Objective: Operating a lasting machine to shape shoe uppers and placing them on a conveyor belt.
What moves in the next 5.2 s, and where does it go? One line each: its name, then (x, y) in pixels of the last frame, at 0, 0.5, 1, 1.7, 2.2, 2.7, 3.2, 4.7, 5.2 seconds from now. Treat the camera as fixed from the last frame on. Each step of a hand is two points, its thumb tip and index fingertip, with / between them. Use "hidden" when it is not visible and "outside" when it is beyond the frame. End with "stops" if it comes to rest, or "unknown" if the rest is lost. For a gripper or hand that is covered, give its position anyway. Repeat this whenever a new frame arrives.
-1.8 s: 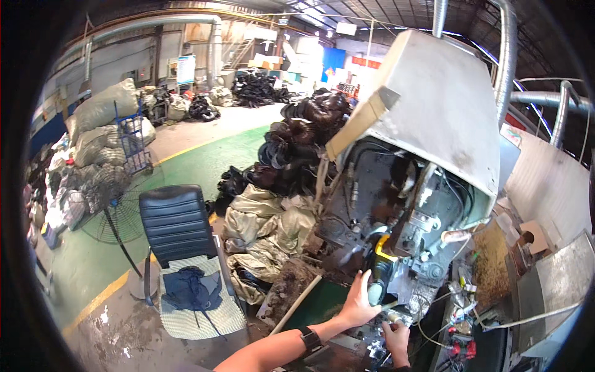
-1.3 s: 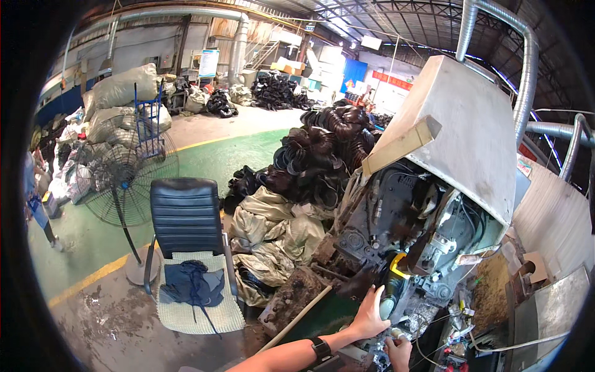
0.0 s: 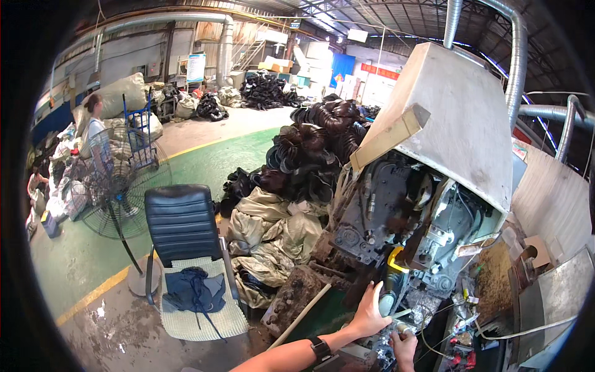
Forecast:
black leather shoe on green last: (391, 288) (389, 288) (394, 290) (427, 368) hidden hidden hidden hidden hidden
left hand: (390, 316)/(379, 282) (391, 316)/(379, 284) (366, 289)/(369, 283) (404, 302)/(407, 308) outside outside outside/(477, 368) (487, 370)/(497, 363) outside
right hand: (393, 334)/(397, 329) (394, 332)/(400, 326) (358, 314)/(399, 301) outside unknown

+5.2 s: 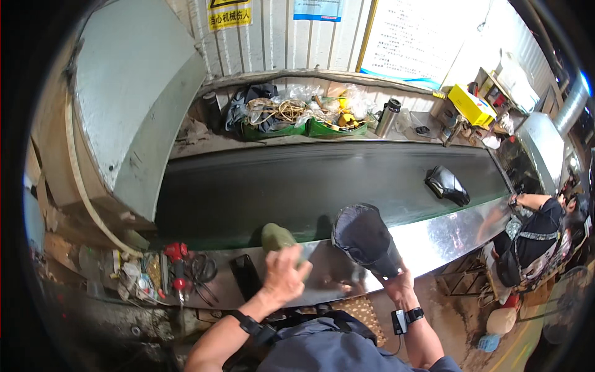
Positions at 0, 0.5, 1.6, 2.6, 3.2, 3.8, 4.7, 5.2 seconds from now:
black leather shoe upper: (366, 240) (336, 289) (323, 287) outside outside outside outside outside
green shoe last: (278, 242) (304, 246) (354, 310) outside hidden outside stops
left hand: (300, 280)/(306, 267) (309, 248)/(316, 254) (307, 256)/(295, 261) unknown
right hand: (401, 258)/(389, 253) (371, 324)/(374, 304) (353, 324)/(351, 296) outside outside outside outside (212, 353)/(207, 340)

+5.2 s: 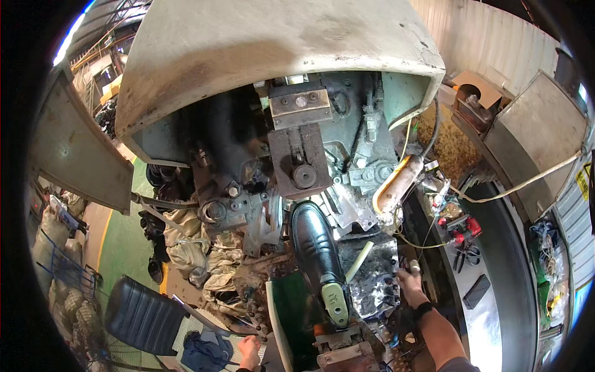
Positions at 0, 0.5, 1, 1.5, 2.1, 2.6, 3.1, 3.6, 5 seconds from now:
black leather shoe upper: (314, 249) (314, 249) (314, 249) (325, 247) (310, 248) (318, 270) (325, 273) (327, 276) (330, 281)
left hand: (253, 335)/(253, 335) (272, 330)/(271, 330) (261, 289)/(260, 283) (303, 258)/(314, 251) (329, 274)/(310, 256) (355, 282)/(314, 258) stops
right hand: (400, 271)/(406, 264) (405, 302)/(407, 300) (392, 264)/(392, 255) (354, 256)/(339, 254) (363, 272)/(364, 262) (371, 289)/(371, 283) (371, 285)/(370, 277) stops

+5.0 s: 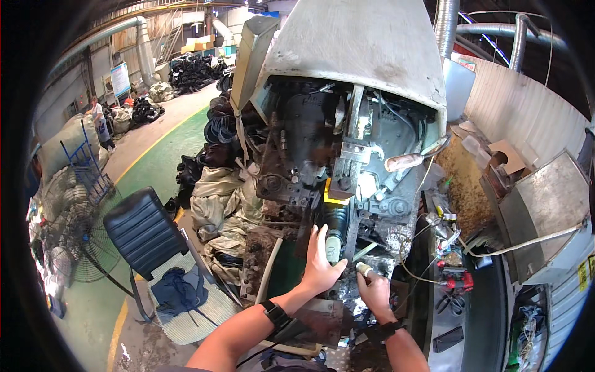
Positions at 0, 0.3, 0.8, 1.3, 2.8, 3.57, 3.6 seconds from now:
black leather shoe upper: (336, 226) (335, 225) (335, 227) (321, 244) hidden hidden hidden
green shoe last: (333, 249) (333, 249) (332, 261) (346, 269) hidden hidden hidden
left hand: (345, 260)/(323, 226) (345, 261)/(324, 227) (336, 252)/(327, 231) (308, 222)/(305, 217) (385, 363)/(383, 361) outside outside
right hand: (360, 274)/(361, 268) (361, 275)/(362, 269) (346, 273)/(360, 261) (331, 291)/(359, 260) outside outside outside

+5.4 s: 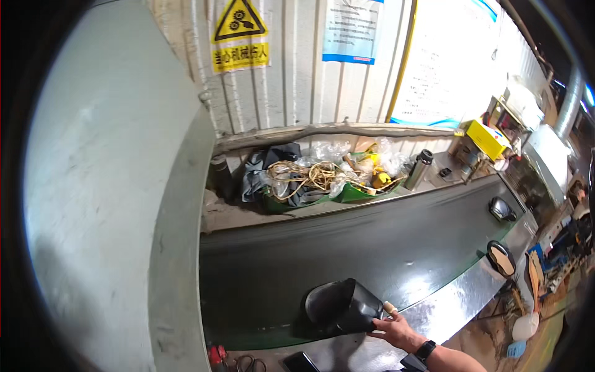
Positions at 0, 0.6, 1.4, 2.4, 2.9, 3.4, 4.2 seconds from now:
black leather shoe upper: (344, 307) (388, 328) (446, 348) (389, 355) outside outside hidden
green shoe last: hidden (176, 280) (367, 335) (411, 366) outside outside hidden
left hand: (218, 288)/(216, 271) (201, 293)/(191, 269) (399, 357)/(397, 357) (378, 337)/(349, 337) outside unknown
right hand: (374, 323)/(386, 305) (418, 330)/(414, 315) (464, 339)/(458, 327) outside/(416, 355) outside/(400, 366) outside unknown

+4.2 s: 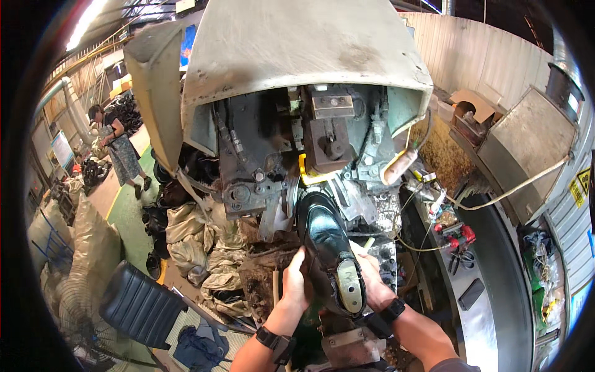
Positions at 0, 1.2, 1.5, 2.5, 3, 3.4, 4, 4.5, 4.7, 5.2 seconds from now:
black leather shoe upper: (324, 240) (324, 243) (325, 241) (332, 213) (329, 226) (328, 230) (321, 238) (324, 242) (330, 252) (332, 246)
green shoe last: (350, 286) (340, 294) (342, 295) (347, 246) (341, 252) (337, 257) (320, 265) (322, 275) (321, 277) (325, 282)
left hand: (301, 248)/(315, 246) (299, 245)/(311, 247) (278, 257)/(278, 253) (359, 259)/(323, 236) (350, 261)/(323, 237) (348, 268)/(318, 243) (338, 273)/(308, 245) (287, 245)/(300, 237) (322, 238)/(334, 237) (326, 254)/(336, 255)
right hand: (351, 248)/(342, 248) (342, 239)/(337, 236) (362, 246)/(359, 246) (373, 270)/(371, 259) (369, 268)/(368, 259) (369, 274)/(366, 265) (365, 275)/(364, 270) (367, 274)/(365, 270) (367, 274)/(366, 272) (372, 272)/(374, 269)

